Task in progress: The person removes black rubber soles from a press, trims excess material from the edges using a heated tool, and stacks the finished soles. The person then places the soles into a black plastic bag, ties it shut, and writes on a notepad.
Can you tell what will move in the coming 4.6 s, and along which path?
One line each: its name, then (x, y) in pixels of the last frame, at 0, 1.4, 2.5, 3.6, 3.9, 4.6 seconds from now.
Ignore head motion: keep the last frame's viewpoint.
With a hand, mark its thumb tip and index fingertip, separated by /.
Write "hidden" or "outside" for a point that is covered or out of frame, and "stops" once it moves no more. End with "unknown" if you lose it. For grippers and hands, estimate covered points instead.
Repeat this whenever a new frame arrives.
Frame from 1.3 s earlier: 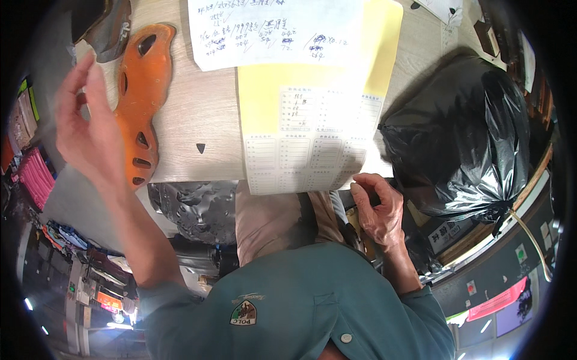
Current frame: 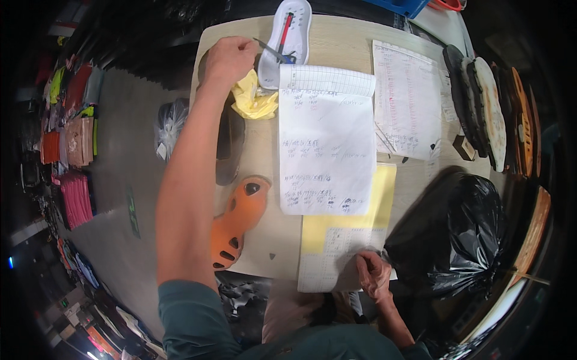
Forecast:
ballpoint pen with blue cap: (273, 51) (405, 207) (386, 243) (366, 267) (355, 268) (353, 266)
right hand: (359, 260)/(359, 257) (421, 201)/(403, 201) (389, 228)/(374, 239) (352, 266)/(352, 259) (338, 265)/(343, 257) (337, 258)/(343, 253)

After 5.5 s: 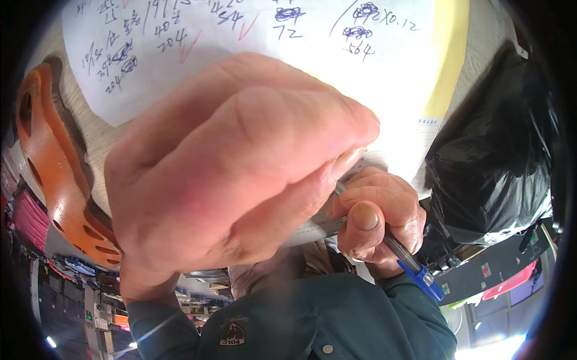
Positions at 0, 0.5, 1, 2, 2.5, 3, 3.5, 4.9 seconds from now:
ballpoint pen with blue cap: (383, 234) (384, 234) (383, 235) (388, 244) (389, 240) (391, 240) (397, 238) (396, 240)
left hand: (311, 132)/(324, 109) (313, 138)/(332, 110) (314, 134)/(337, 111) (332, 169)/(310, 166) (346, 185)/(310, 189) (334, 169)/(315, 159) (321, 156)/(305, 143) (329, 161)/(312, 136)
right hand: (332, 210)/(347, 198) (332, 206)/(346, 194) (335, 207)/(349, 195) (344, 206)/(353, 208) (347, 209)/(357, 203) (345, 211)/(354, 208) (348, 221)/(359, 207) (345, 211)/(358, 201)

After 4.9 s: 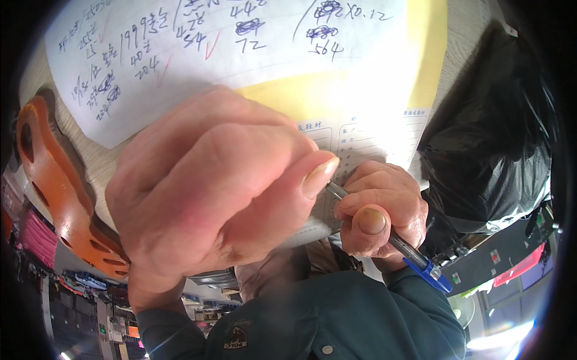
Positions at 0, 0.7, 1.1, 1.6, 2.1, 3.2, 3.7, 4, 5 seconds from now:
ballpoint pen with blue cap: (389, 235) (386, 231) (387, 231) (392, 232) (436, 196) (404, 181) stops
left hand: (306, 163)/(290, 141) (303, 169)/(292, 144) (303, 171)/(287, 145) (302, 168)/(291, 142) (279, 130)/(279, 128) (257, 164)/(250, 126) (263, 156)/(261, 125) (257, 152)/(248, 118) (266, 143)/(255, 129)
right hand: (337, 209)/(349, 199) (332, 198)/(348, 191) (333, 201)/(349, 193) (343, 199)/(355, 193) (451, 180)/(410, 180) (376, 140)/(390, 130) (379, 143)/(391, 136) stops

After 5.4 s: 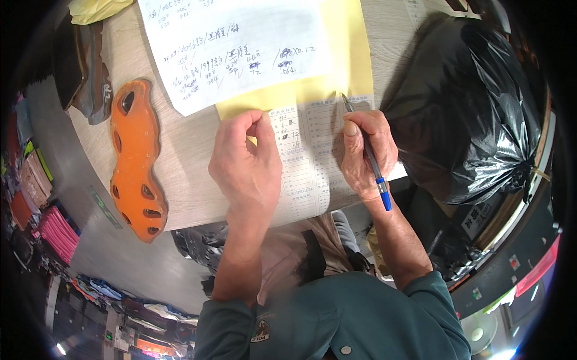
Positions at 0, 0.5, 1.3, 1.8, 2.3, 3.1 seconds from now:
ballpoint pen with blue cap: (368, 148) (367, 151) (366, 150) (369, 149) (344, 145) hidden
left hand: (265, 118)/(260, 117) (260, 122)/(254, 119) (241, 130)/(240, 119) (240, 112)/(239, 104) (239, 116)/(239, 105) (73, 75)/(61, 64)
right hand: (342, 123)/(347, 118) (340, 125)/(344, 118) (338, 125)/(347, 116) (343, 123)/(351, 114) (324, 126)/(321, 91) unknown

